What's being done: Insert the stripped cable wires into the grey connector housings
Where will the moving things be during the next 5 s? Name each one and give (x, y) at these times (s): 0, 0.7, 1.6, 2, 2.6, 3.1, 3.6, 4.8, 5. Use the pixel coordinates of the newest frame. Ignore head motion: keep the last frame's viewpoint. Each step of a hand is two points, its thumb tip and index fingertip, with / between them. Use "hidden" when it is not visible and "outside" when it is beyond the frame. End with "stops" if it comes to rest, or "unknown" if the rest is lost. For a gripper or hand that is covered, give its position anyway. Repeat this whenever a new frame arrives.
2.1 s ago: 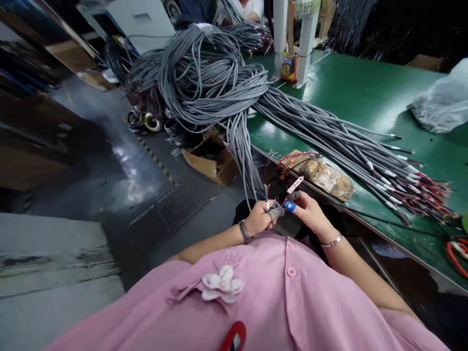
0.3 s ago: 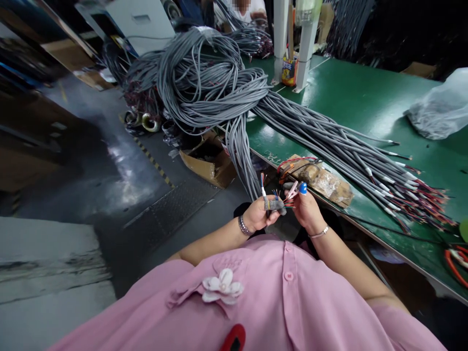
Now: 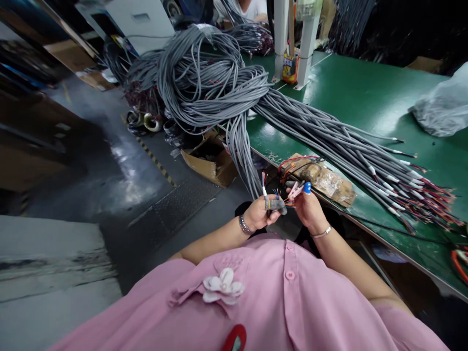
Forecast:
left hand: (281, 204)/(282, 208) (285, 211)/(285, 218) (287, 222)/(283, 227) (290, 222)/(284, 228) (280, 209)/(280, 215) (279, 209)/(279, 216) (278, 210)/(277, 215) (281, 203)/(282, 206) (282, 203)/(283, 206)
right hand: (305, 186)/(291, 191) (305, 194)/(291, 205) (290, 206)/(289, 213) (286, 212)/(289, 215) (289, 208)/(289, 210) (287, 208)/(290, 211) (285, 208)/(288, 212) (307, 186)/(292, 192) (305, 184)/(292, 187)

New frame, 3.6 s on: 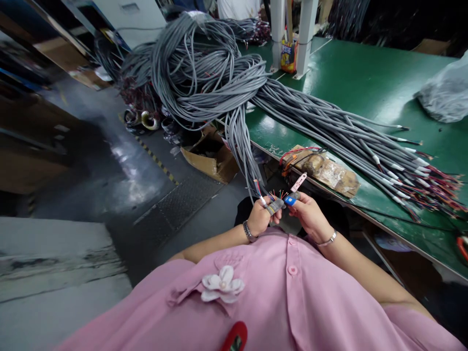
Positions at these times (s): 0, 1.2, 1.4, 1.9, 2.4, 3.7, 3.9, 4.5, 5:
left hand: (281, 202)/(280, 207) (284, 195)/(285, 198) (285, 195)/(286, 198) (286, 198)/(286, 203) (286, 198)/(287, 203) (282, 199)/(280, 202) (282, 204)/(282, 201) (285, 206)/(284, 204) (286, 204)/(284, 208)
right hand: (288, 200)/(292, 204) (309, 176)/(295, 184) (308, 175)/(295, 179) (314, 175)/(296, 182) (310, 176)/(296, 182) (306, 179)/(301, 186) (309, 179)/(298, 185) (310, 178)/(297, 183) (287, 196)/(288, 195)

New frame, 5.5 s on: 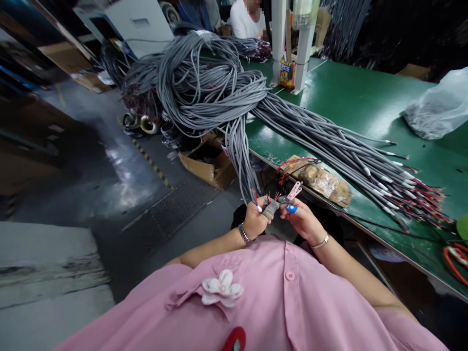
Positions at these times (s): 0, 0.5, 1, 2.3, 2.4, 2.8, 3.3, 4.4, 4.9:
bunch of grey cables with coloured wire ends: (244, 170) (244, 169) (245, 171) (244, 170) (245, 170) (244, 174) (239, 178) (238, 184) (241, 180)
left hand: (278, 204)/(275, 210) (283, 204)/(280, 208) (285, 207)/(282, 209) (286, 207)/(285, 212) (285, 208)/(283, 213) (279, 207)/(281, 212) (274, 214)/(278, 213) (280, 228)/(280, 232) (282, 227)/(278, 230)
right hand: (288, 208)/(286, 204) (303, 190)/(296, 196) (302, 185)/(294, 188) (305, 186)/(294, 189) (308, 186)/(294, 190) (310, 194)/(301, 198) (306, 216)/(302, 212) (286, 228)/(287, 228) (285, 222)/(289, 223)

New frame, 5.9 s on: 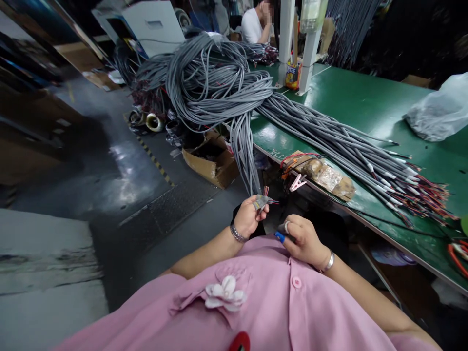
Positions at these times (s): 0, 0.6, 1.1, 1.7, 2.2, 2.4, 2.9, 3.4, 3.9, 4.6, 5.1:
left hand: (269, 203)/(268, 205) (287, 225)/(281, 230) (281, 212)/(278, 222) (280, 218)/(276, 224) (281, 212)/(276, 221) (278, 207)/(274, 215) (281, 200)/(282, 205) (283, 195)/(288, 199) (282, 198)/(288, 202) (285, 199)/(286, 203) (287, 199)/(287, 203)
right hand: (282, 235)/(286, 239) (287, 217)/(288, 217) (287, 215)/(290, 217) (282, 210)/(285, 213) (283, 207)/(287, 209) (293, 200)/(297, 205) (305, 183)/(294, 189) (306, 179)/(298, 185) (311, 178)/(297, 186) (310, 180)/(298, 185) (307, 175)/(296, 179)

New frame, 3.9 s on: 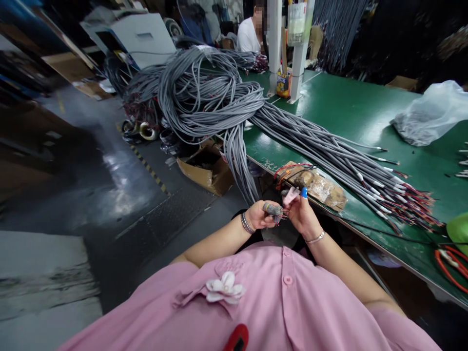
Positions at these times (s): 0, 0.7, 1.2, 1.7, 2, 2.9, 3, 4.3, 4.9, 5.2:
left hand: (275, 211)/(281, 215) (278, 214)/(279, 217) (279, 212)/(280, 216) (280, 213)/(278, 220) (282, 212)/(279, 219) (278, 211)/(276, 219) (278, 210)/(276, 217) (278, 215)/(276, 222) (290, 236)/(284, 240) (289, 230)/(285, 237)
right hand: (302, 190)/(290, 197) (302, 192)/(291, 197) (298, 188)/(289, 191) (297, 193)/(289, 195) (298, 190)/(288, 197) (298, 192)/(289, 194) (300, 192)/(289, 196) (304, 197)/(286, 205) (283, 225)/(286, 226) (290, 220)/(287, 223)

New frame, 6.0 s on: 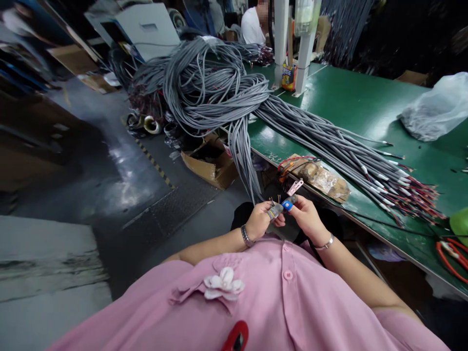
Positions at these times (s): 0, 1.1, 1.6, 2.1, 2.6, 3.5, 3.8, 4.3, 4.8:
left hand: (282, 206)/(283, 215) (277, 204)/(278, 210) (285, 200)/(284, 207) (286, 201)/(285, 208) (283, 202)/(283, 209) (285, 202)/(285, 209) (282, 198)/(283, 206) (283, 199)/(285, 206) (286, 213)/(283, 218)
right hand: (285, 204)/(287, 207) (293, 198)/(289, 203) (301, 181)/(292, 188) (301, 183)/(294, 187) (302, 182)/(293, 188) (307, 179)/(294, 187) (302, 181)/(293, 187) (303, 181)/(292, 186) (292, 206)/(291, 209)

